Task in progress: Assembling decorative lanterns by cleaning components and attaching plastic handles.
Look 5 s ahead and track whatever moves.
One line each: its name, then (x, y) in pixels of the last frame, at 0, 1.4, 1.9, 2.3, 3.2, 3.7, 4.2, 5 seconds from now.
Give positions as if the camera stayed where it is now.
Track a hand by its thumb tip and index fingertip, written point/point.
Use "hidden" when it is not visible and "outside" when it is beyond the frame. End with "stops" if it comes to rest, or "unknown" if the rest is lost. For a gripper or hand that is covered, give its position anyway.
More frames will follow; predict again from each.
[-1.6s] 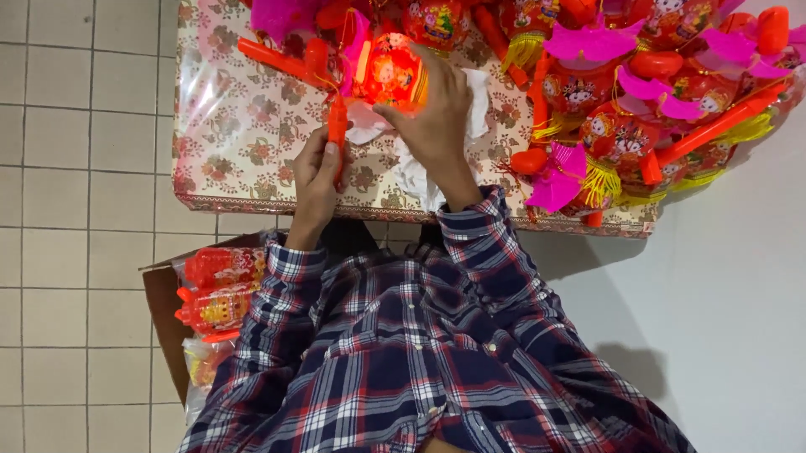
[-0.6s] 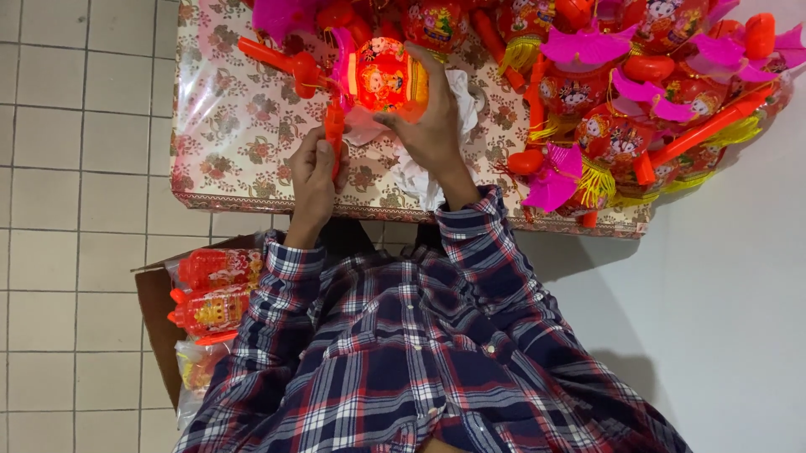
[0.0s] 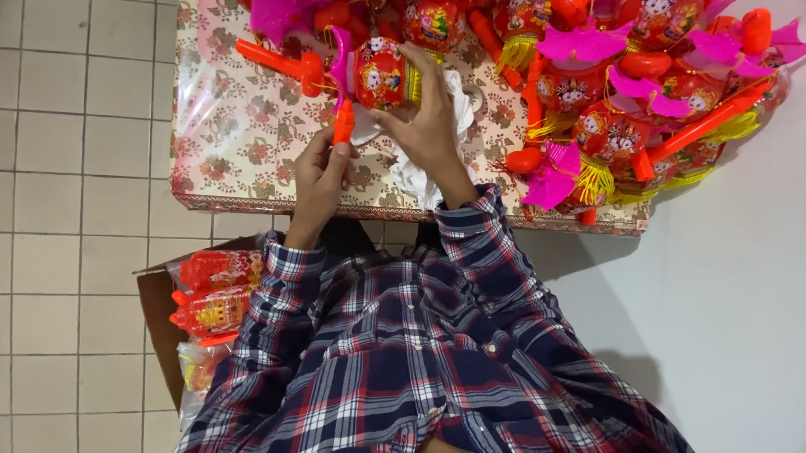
orange plastic lantern handle: (341, 132) (379, 149) (380, 143) (378, 142) (381, 142) (378, 143) (379, 143) (370, 135)
left hand: (344, 143)/(351, 127) (392, 161)/(385, 137) (384, 156)/(375, 126) (379, 148)/(379, 128) (388, 150)/(377, 119) (389, 157)/(380, 125) (386, 153)/(381, 124) (363, 138)/(371, 130)
right hand: (366, 111)/(406, 48) (376, 116)/(380, 124) (382, 108)/(379, 115) (381, 107)/(371, 111) (387, 102)/(367, 107) (387, 99)/(366, 105) (390, 105)/(366, 112) (388, 106)/(366, 108)

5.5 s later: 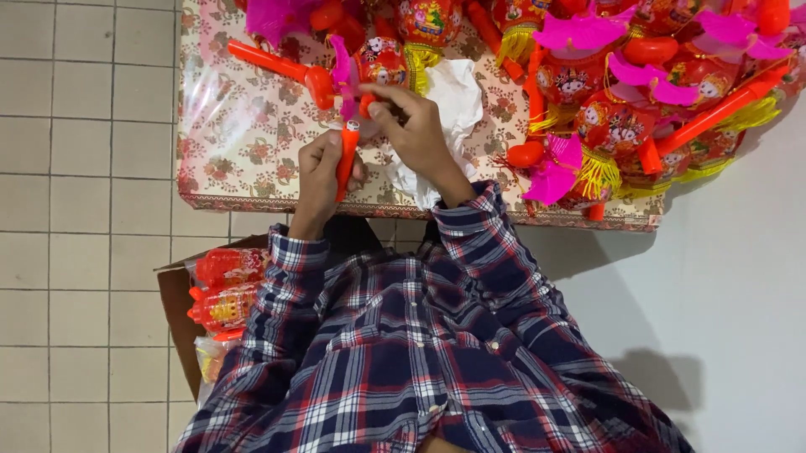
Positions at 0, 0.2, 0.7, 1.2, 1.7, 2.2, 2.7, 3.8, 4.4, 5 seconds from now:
orange plastic lantern handle: (346, 160) (350, 161) (354, 157) (362, 155) (402, 132) (377, 96) (335, 144) (356, 145) (357, 136) (357, 155)
blue and white battery: (351, 126) (358, 124) (474, 76) (478, 83) (472, 84) (472, 84) (472, 84) (472, 84) (472, 84) hidden
blue and white battery: hidden hidden hidden hidden hidden (498, 101) (472, 91) hidden hidden (471, 77)
left hand: (338, 134)/(363, 147) (344, 136)/(364, 154) (348, 135)/(369, 144) (358, 140)/(377, 143) (404, 134)/(414, 136) (388, 115)/(379, 86) (335, 151)/(343, 139) (350, 148)/(375, 153) (360, 155)/(370, 139) (351, 145)/(375, 149)
right hand: (370, 109)/(362, 87) (364, 124)/(359, 97) (474, 91)/(485, 81) (480, 105)/(476, 96) (430, 137)/(406, 148) (502, 111)/(497, 104) (473, 107)/(474, 98) (357, 143)/(360, 116) (363, 133)/(359, 105) (366, 136)/(355, 117)

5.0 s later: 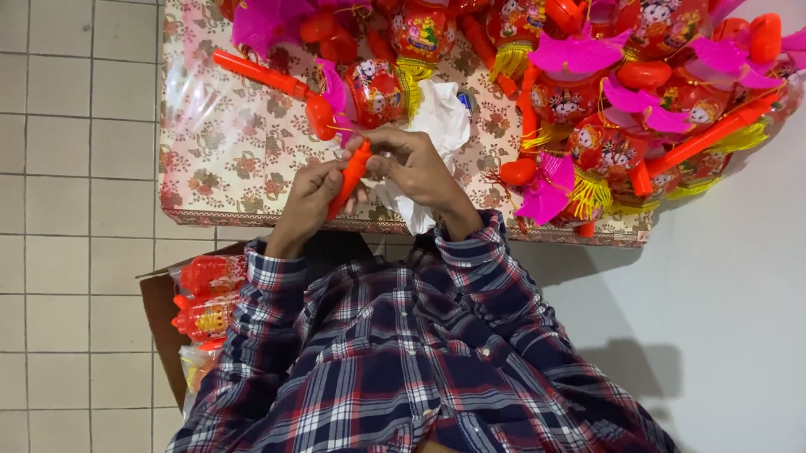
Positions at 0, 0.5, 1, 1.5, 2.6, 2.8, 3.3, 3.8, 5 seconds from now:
orange plastic lantern handle: (350, 179) (354, 171) (360, 154) (355, 180) (372, 180) (370, 181) (372, 169) (378, 178) (380, 179)
left hand: (344, 168)/(369, 169) (353, 171)/(358, 160) (370, 162)/(357, 155) (342, 165)/(367, 177) (356, 164)/(392, 173) (353, 164)/(389, 172) (366, 163)/(379, 161) (379, 172)/(386, 170) (394, 184)/(386, 163)
right hand: (361, 162)/(349, 142) (355, 158)/(359, 132) (367, 145)/(374, 119) (372, 153)/(356, 140) (388, 145)/(374, 127) (385, 148)/(370, 130) (381, 145)/(372, 124) (383, 156)/(377, 135) (381, 154)/(382, 138)

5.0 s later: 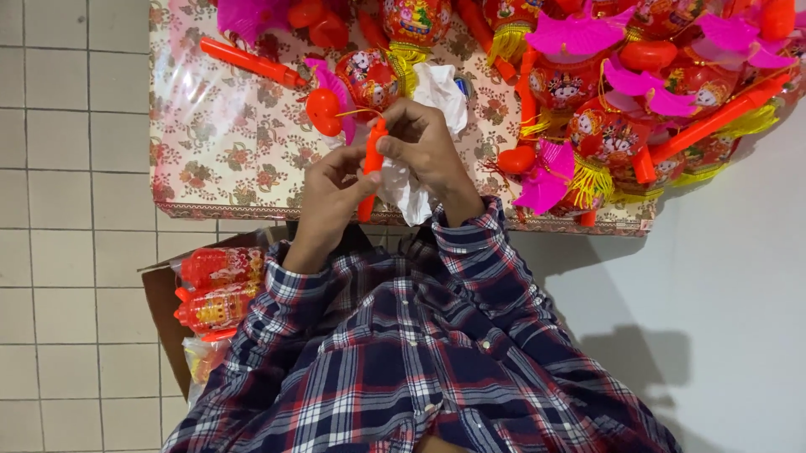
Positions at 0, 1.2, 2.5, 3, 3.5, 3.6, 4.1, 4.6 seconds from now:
red lantern with pink top and yellow tassel: (369, 81) (369, 81) (328, 103) (312, 106) (328, 125) (329, 128) (348, 133) (334, 134)
orange plastic lantern handle: (371, 170) (368, 164) (243, 128) (227, 139) (245, 138) (245, 138) (273, 141) (269, 140)
crumpled white tissue: (433, 113) (433, 113) (410, 146) (374, 158) (380, 178) (375, 194) (407, 129) (350, 107)
left hand: (386, 174)/(379, 153) (377, 178)/(369, 158) (295, 115)/(220, 105) (291, 129)/(235, 120) (316, 143)/(233, 109) (314, 143)/(236, 107) (340, 162)/(276, 123) (324, 156)/(279, 110)
right hand: (371, 144)/(373, 127) (361, 159)/(366, 144) (380, 186)/(395, 110) (392, 165)/(386, 133) (399, 173)/(377, 155) (386, 185)/(372, 171) (410, 123)/(415, 109) (344, 124)/(342, 89)

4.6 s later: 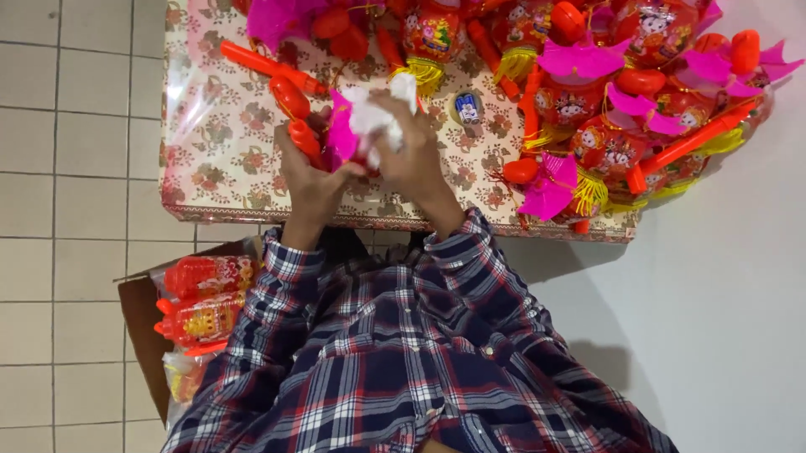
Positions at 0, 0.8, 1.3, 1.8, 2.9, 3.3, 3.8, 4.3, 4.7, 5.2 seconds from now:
red lantern with pink top and yellow tassel: (365, 141) (375, 149) (360, 160) (361, 162) (416, 186) (417, 208) (396, 193) (316, 125) (358, 132) (370, 135)
orange plastic lantern handle: (306, 143) (311, 147) (305, 134) (304, 137) (361, 172) (346, 174) (342, 173) (244, 156) (301, 160) (328, 163)
crumpled white tissue: (380, 116) (407, 98) (363, 116) (369, 114) (428, 125) (406, 167) (399, 140) (367, 150) (418, 116) (427, 89)
left hand: (362, 161)/(314, 115) (364, 169)/(316, 111) (361, 146)/(311, 112) (357, 143)/(302, 107) (377, 166)/(401, 150) (383, 196)/(372, 153) (397, 201)/(337, 156) (314, 157)/(246, 119) (337, 159)/(330, 137) (338, 162)/(369, 145)
right hand: (375, 132)/(375, 99) (405, 102)/(413, 83) (353, 141)/(361, 109) (358, 137)/(366, 106) (427, 144)/(411, 127) (420, 169)/(395, 163) (404, 158)/(402, 138) (375, 164)/(374, 141) (424, 109)/(399, 88) (428, 114)/(446, 84)

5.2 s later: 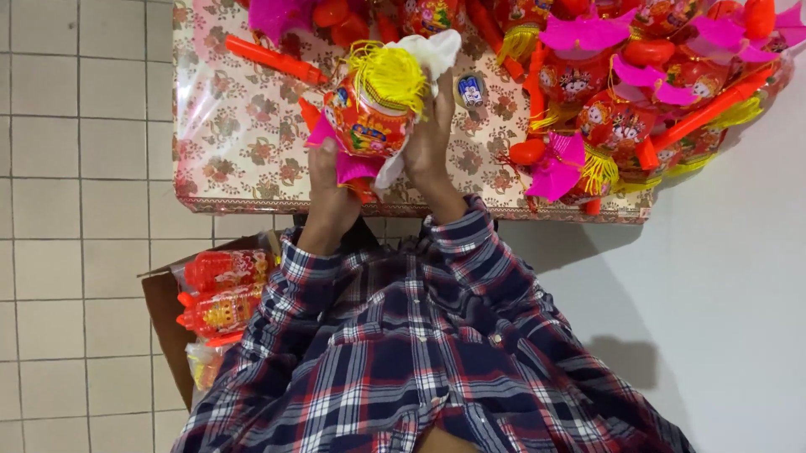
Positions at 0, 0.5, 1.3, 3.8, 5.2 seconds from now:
red lantern with pink top and yellow tassel: (369, 116) (317, 99) (384, 91) hidden hidden
orange plastic lantern handle: (327, 145) (246, 132) (259, 135) hidden hidden
crumpled white tissue: (426, 69) (387, 90) (367, 145) (367, 145) (370, 113)
left hand: (336, 141)/(368, 126) (303, 135)/(261, 105) (256, 119)/(265, 97) outside (310, 14)/outside
right hand: (427, 94)/(445, 64) (386, 83)/(387, 51) (380, 126)/(421, 62) (617, 2)/outside (387, 105)/(403, 69)

